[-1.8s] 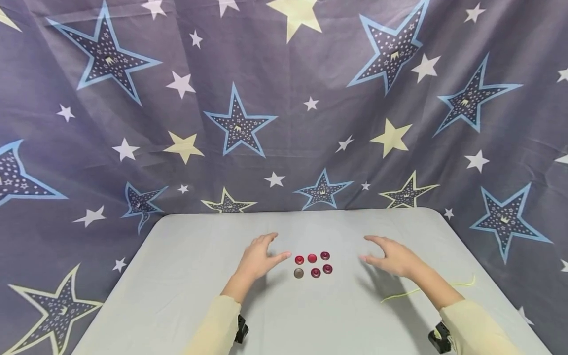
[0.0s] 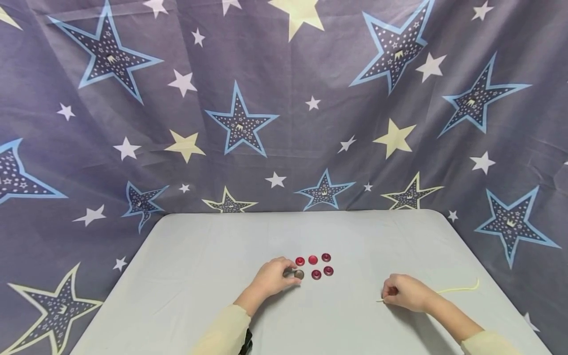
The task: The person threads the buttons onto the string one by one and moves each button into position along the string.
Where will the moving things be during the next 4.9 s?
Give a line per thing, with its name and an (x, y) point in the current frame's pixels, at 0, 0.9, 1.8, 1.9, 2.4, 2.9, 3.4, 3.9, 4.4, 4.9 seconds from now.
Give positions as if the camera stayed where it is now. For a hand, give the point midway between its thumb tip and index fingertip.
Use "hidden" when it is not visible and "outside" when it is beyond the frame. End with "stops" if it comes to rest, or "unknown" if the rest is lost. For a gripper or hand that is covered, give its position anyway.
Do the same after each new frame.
yellow string: (438, 291) (425, 288) (413, 287) (413, 286) (412, 287) (412, 288) (407, 285) (402, 283) stops
brown button: (299, 275) (299, 274) (298, 274) (299, 274) (295, 270) (294, 266) (294, 263) (297, 264) (303, 264) (307, 265)
left hand: (293, 273) (294, 276) (294, 273) (294, 273) (291, 270) (291, 266) (290, 262) (293, 265) (298, 264) (302, 263)
right hand: (378, 299) (361, 286) (350, 281) (349, 280) (348, 279) (345, 276) (341, 273) (336, 272) (332, 271) (330, 271)

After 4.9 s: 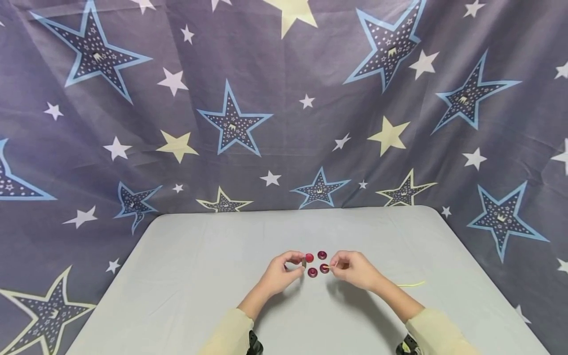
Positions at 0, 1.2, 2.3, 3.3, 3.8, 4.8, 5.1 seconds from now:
yellow string: (398, 285) (389, 286) stops
brown button: (304, 264) (312, 266) (316, 268) stops
left hand: (298, 262) (305, 265) (310, 267) stops
right hand: (326, 269) (317, 270) (315, 272) (309, 270) (312, 270) (311, 272) (309, 274)

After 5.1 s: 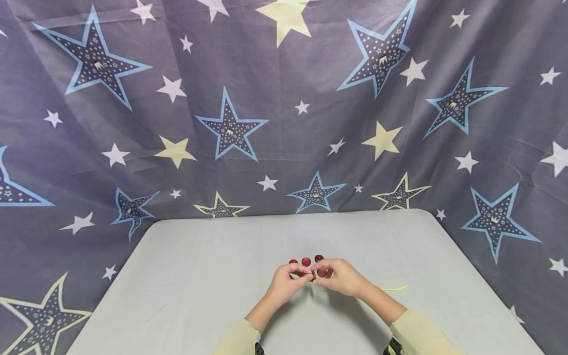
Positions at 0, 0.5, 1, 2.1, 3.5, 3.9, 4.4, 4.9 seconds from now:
yellow string: (383, 289) (386, 289) (339, 291) (352, 289) (351, 275) stops
brown button: (314, 274) (316, 278) (320, 277) (336, 277) (359, 273) (362, 273) (365, 273) (367, 273)
left hand: (306, 274) (307, 277) (306, 277) (303, 281) (300, 284) stops
right hand: (307, 277) (310, 281) (315, 278) (331, 276) (352, 272) (355, 272) (358, 272) (360, 272)

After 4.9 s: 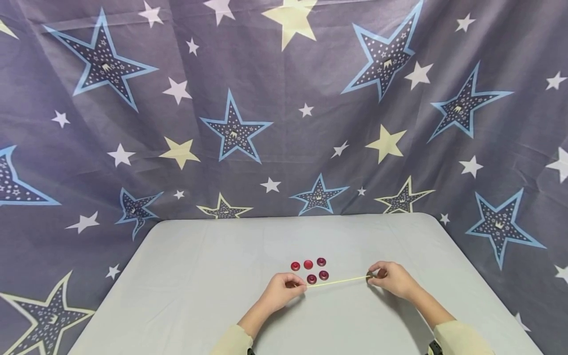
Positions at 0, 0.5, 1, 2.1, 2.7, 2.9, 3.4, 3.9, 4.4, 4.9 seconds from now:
yellow string: (353, 279) (354, 279) (355, 279) (355, 278) (355, 281) (355, 281) (355, 281) (355, 281) (345, 283) (321, 282)
right hand: (362, 275) (366, 275) (368, 275) (372, 274) (374, 274) (373, 273) (362, 263) (344, 264) (329, 270) (319, 277)

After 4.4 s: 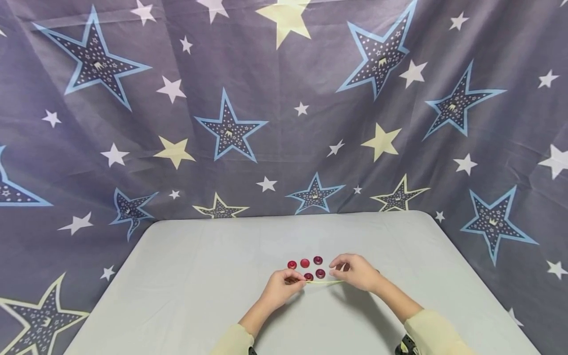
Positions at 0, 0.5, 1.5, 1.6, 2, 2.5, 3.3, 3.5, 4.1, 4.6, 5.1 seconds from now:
yellow string: (342, 281) (318, 281) (358, 278) (358, 278) (358, 278) (359, 278) (363, 277) (364, 276) stops
right hand: (325, 269) (315, 276) (305, 281) (305, 282) (305, 283) (307, 282) (309, 278) (311, 277) (313, 274) stops

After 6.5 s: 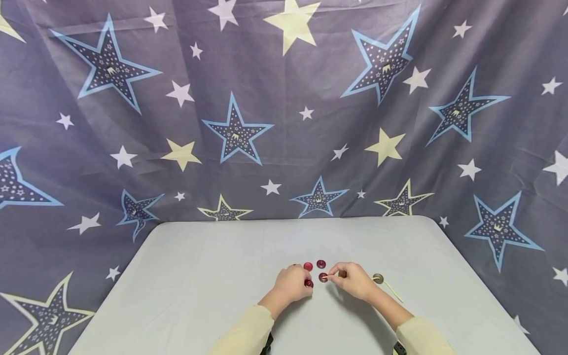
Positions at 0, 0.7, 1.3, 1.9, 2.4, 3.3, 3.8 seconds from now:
left hand: (303, 286) (305, 277) stops

